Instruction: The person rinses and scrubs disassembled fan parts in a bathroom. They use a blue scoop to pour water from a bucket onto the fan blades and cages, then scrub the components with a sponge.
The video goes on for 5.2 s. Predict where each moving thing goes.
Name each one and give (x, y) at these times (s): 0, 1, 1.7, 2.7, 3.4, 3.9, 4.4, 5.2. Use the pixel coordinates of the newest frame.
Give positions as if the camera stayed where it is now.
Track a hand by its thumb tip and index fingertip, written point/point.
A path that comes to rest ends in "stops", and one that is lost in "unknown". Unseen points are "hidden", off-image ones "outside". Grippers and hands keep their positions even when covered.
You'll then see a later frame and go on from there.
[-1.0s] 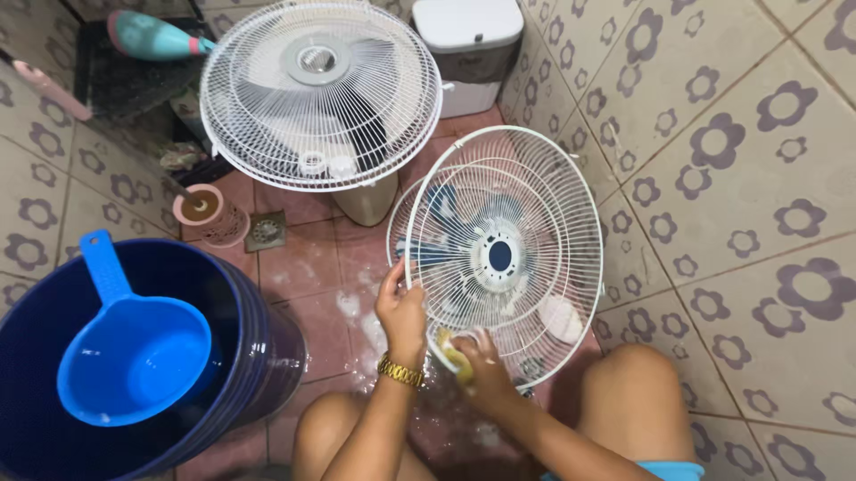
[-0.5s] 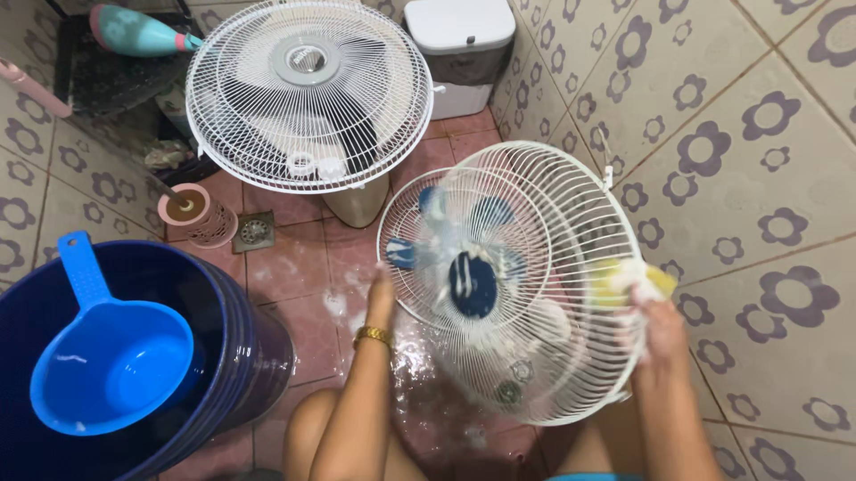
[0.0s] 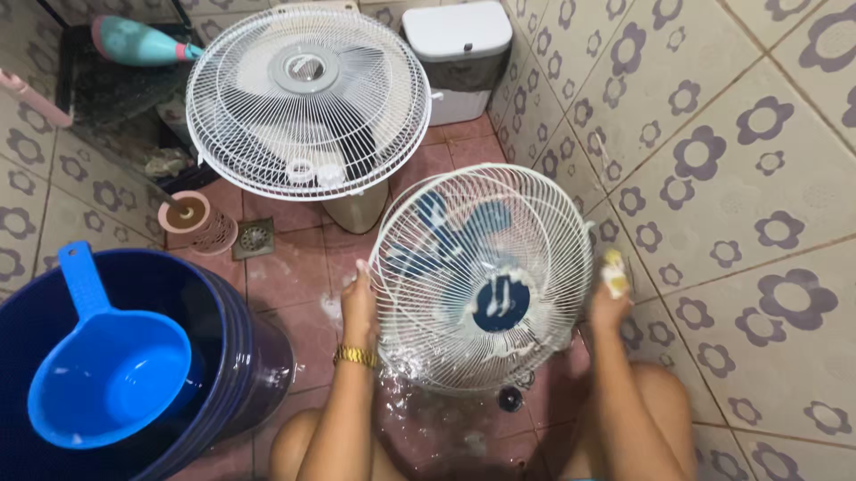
white fan grille with blue hub: (481, 281) (474, 283) (472, 274) (476, 241) (470, 233) (471, 240) (474, 264) (428, 357)
yellow soapy sponge: (614, 271) (490, 188) (546, 237) (441, 329) (491, 281) (546, 243) (569, 267) (538, 317)
left hand: (360, 264)/(378, 278) (369, 270)/(383, 297) (364, 270)/(380, 296) (368, 268)/(388, 285) (362, 261)/(386, 280) (359, 262)/(380, 284) (366, 264)/(383, 289) (334, 287)/(337, 313)
right hand: (604, 272)/(611, 267) (478, 232)/(478, 208) (536, 260)/(552, 231) (437, 374)/(433, 351) (477, 318)/(477, 301) (540, 270)/(554, 243) (564, 283)/(573, 257) (526, 305)/(517, 311)

